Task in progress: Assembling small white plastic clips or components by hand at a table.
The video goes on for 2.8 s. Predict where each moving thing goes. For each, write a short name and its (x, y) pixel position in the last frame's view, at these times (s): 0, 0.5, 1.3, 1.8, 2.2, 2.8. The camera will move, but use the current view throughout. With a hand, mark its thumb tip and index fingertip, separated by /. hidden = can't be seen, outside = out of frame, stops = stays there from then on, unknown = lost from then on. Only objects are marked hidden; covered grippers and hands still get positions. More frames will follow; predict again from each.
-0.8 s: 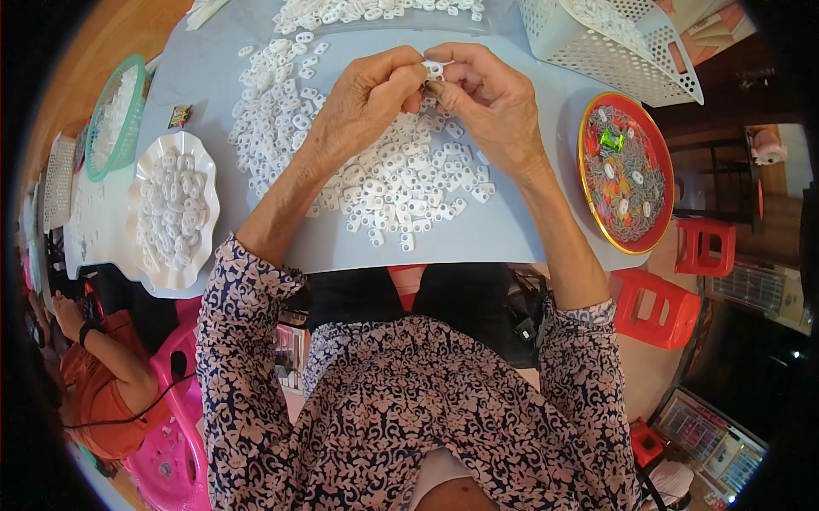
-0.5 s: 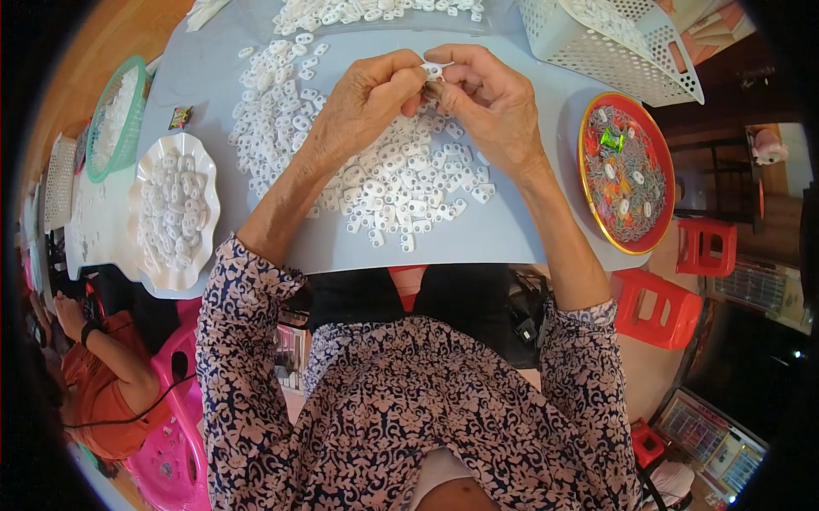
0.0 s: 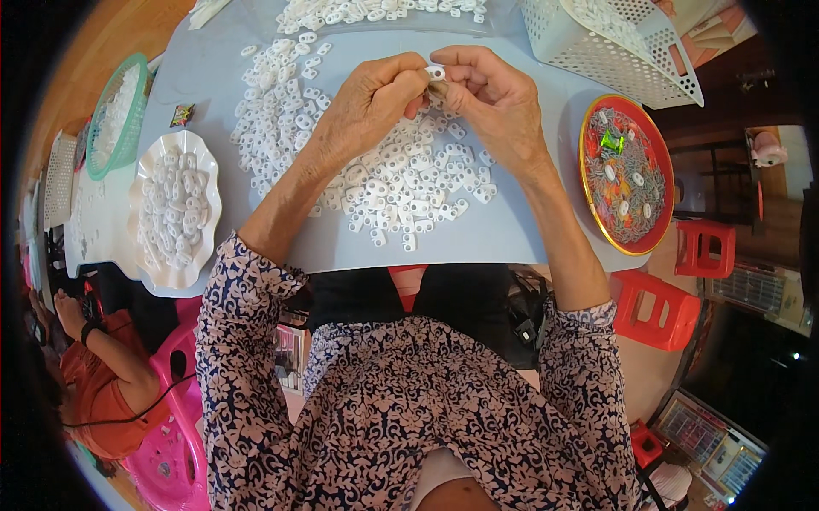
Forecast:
small white plastic clip: (435, 73) (435, 71) (434, 68) (433, 69) (435, 71) (414, 47)
left hand: (416, 75)/(414, 101) (419, 73)/(419, 95) (418, 70)/(421, 92) (418, 72)/(416, 87) (418, 74)/(419, 97) (403, 57)/(411, 79)
right hand: (442, 87)/(435, 61) (442, 88)/(436, 75) (437, 92)/(431, 89) (435, 89)/(429, 89) (440, 93)/(435, 97) (442, 92)/(438, 93)

